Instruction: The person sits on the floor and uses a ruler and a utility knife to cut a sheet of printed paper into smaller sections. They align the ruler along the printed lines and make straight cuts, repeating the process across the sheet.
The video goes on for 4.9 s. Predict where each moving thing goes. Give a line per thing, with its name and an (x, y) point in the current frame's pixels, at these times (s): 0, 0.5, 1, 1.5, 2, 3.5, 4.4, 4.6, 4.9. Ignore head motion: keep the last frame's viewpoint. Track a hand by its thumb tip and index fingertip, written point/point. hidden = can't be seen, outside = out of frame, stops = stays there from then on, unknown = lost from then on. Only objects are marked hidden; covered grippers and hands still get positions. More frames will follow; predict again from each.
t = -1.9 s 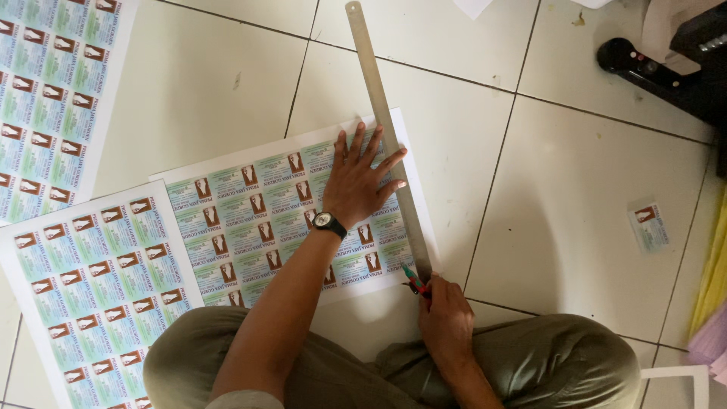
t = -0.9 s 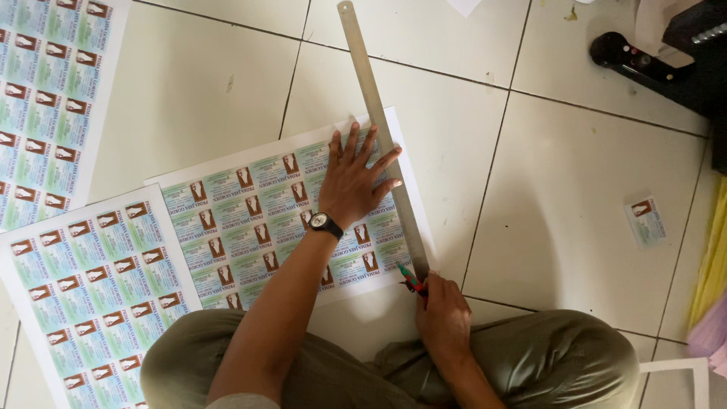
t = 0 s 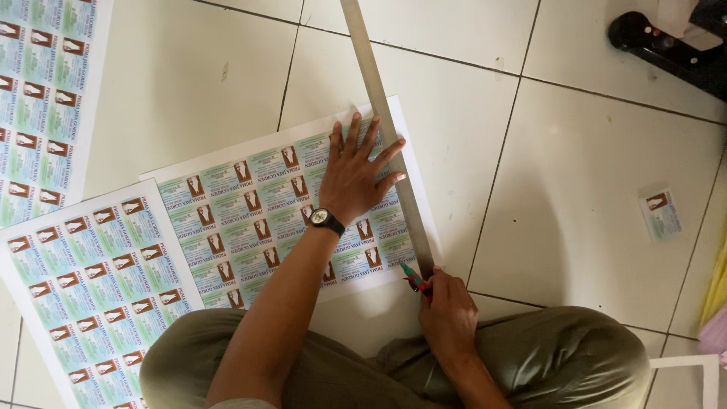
long metal ruler: (387, 139) (388, 137) (388, 137) (387, 136) (390, 145) (396, 184) (396, 170) (393, 168) (389, 167)
red and green utility knife: (417, 281) (418, 279) (417, 278) (417, 279) (420, 274) (400, 132) (397, 145) (401, 166) (410, 209)
left hand: (402, 173)/(403, 141) (402, 174)/(403, 142) (403, 173)/(403, 140) (402, 172)/(403, 140) (410, 197)/(387, 127) (399, 172)/(390, 134) (404, 210)/(385, 131) (400, 192)/(385, 131) (393, 181)/(385, 136)
right hand: (431, 298)/(432, 285) (427, 293)/(432, 282) (431, 296)/(432, 283) (433, 290)/(431, 283) (427, 289)/(434, 283) (404, 147)/(404, 113) (408, 165)/(401, 131) (411, 186)/(404, 154) (424, 233)/(416, 198)

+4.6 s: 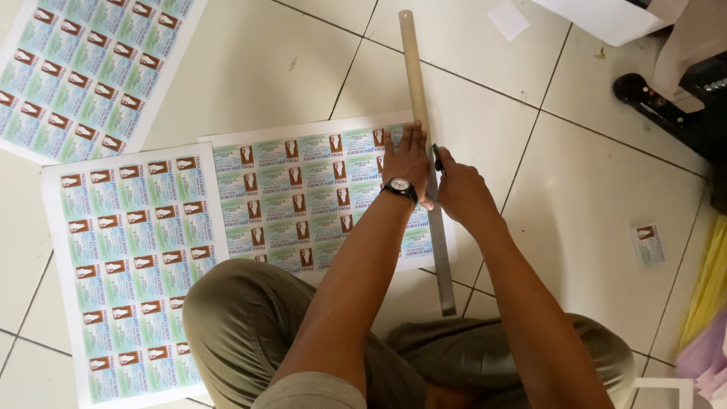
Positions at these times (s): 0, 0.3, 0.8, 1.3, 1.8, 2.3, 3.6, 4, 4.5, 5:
long metal ruler: (427, 165) (426, 162) (428, 169) (428, 166) (430, 169) (430, 168) (430, 166) (428, 159) (425, 166) (450, 184)
red and green utility knife: (438, 160) (440, 198) (444, 198) (447, 223) (449, 229) (452, 262) (451, 271) (452, 268) (459, 261) (463, 277)
printed sheet of cards: (327, 198) (327, 198) (327, 198) (327, 198) (327, 198) (327, 198) (325, 207) (326, 212) (344, 198) (360, 244)
left hand: (429, 186)/(426, 132) (428, 174)/(427, 135) (433, 225)/(431, 177) (434, 226)/(426, 171) (432, 228)/(431, 186) (432, 232)/(428, 183) (379, 238)/(345, 174) (388, 234)/(348, 178) (404, 206)/(376, 165) (472, 291)/(466, 277)
right hand: (446, 177)/(441, 151) (450, 219)/(446, 190) (450, 215)/(445, 189) (458, 243)/(453, 214) (460, 248)/(455, 221) (461, 284)/(457, 253) (440, 284)/(459, 276) (447, 282)/(460, 275) (440, 269)/(456, 259) (447, 295)/(471, 275)

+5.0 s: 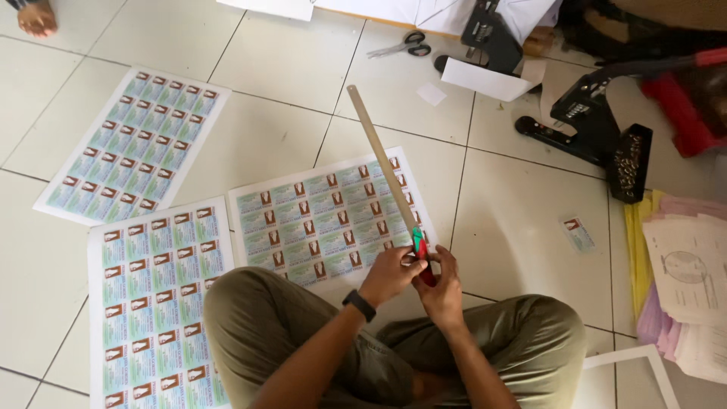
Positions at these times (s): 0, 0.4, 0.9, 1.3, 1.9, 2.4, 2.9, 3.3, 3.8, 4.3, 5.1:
red and green utility knife: (423, 257) (444, 294) (445, 325) (446, 325) (416, 325) (411, 332) (410, 334) (410, 333) (413, 333) (410, 329) (409, 327)
left hand: (430, 262)/(426, 258) (450, 316)/(448, 294) (455, 354)/(448, 325) (453, 350)/(448, 319) (418, 333)/(418, 303) (445, 344)/(434, 325) (438, 343)/(435, 332) (438, 346)/(436, 333) (442, 349)/(440, 336) (443, 347)/(439, 331) (445, 348)/(438, 330)
right hand: (414, 274)/(430, 256) (459, 312)/(459, 304) (471, 342)/(466, 339) (458, 342)/(455, 337) (477, 334)/(475, 335) (462, 338)/(461, 333) (454, 348)/(446, 343) (455, 352)/(449, 353) (459, 352)/(454, 354) (470, 347)/(472, 344) (456, 354)/(456, 350)

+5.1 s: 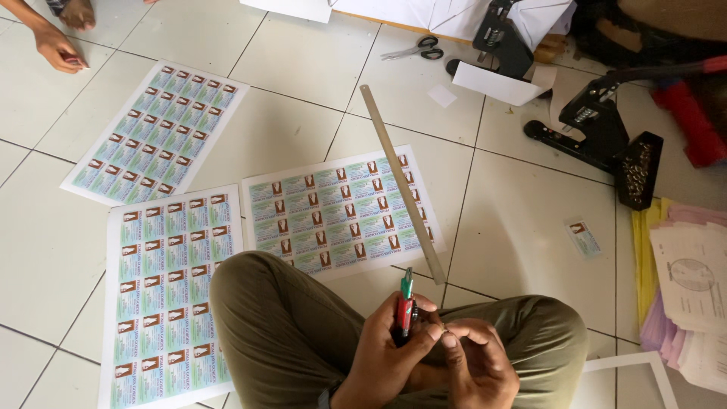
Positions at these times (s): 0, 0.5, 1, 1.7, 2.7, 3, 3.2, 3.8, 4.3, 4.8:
red and green utility knife: (404, 307) (408, 331) (408, 320) (414, 315) (406, 343) (408, 323) (404, 316) (403, 308) (424, 293) (434, 255)
left hand: (437, 328)/(432, 311) (440, 335)/(440, 325) (438, 329)/(429, 316) (435, 326)/(427, 323) (435, 354)/(421, 344) (434, 343)/(431, 326) (430, 335)/(426, 321) (409, 306)/(418, 306) (431, 297)/(425, 285) (364, 253)/(357, 198)
right hand: (448, 335)/(448, 332) (455, 330)/(452, 328) (449, 333)/(451, 331) (448, 334)/(449, 328) (431, 360)/(419, 354) (448, 344)/(438, 343) (505, 340)/(501, 364) (650, 369)/(637, 362) (421, 326)/(434, 292) (432, 273)/(445, 264)

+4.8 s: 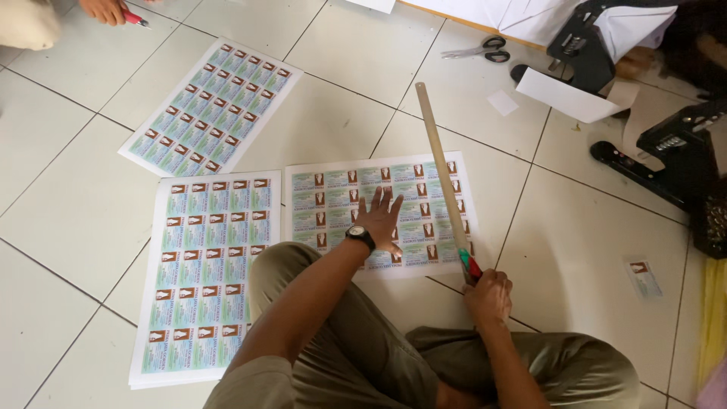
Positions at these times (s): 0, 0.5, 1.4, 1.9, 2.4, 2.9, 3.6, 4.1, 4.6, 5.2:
long metal ruler: (445, 180) (441, 173) (431, 179) (425, 181) (427, 176) (426, 168) stops
red and green utility knife: (471, 268) (459, 266) (441, 278) stops
left hand: (402, 258)/(401, 199) (412, 260)/(405, 203) (419, 234)/(402, 196) (418, 233)/(402, 196) (423, 188)/(417, 159) (430, 179)/(420, 156) stops
right hand: (467, 287)/(483, 280) (457, 286)/(470, 271) (449, 297)/(455, 282) (451, 297)/(455, 286) (454, 288)/(453, 276) stops

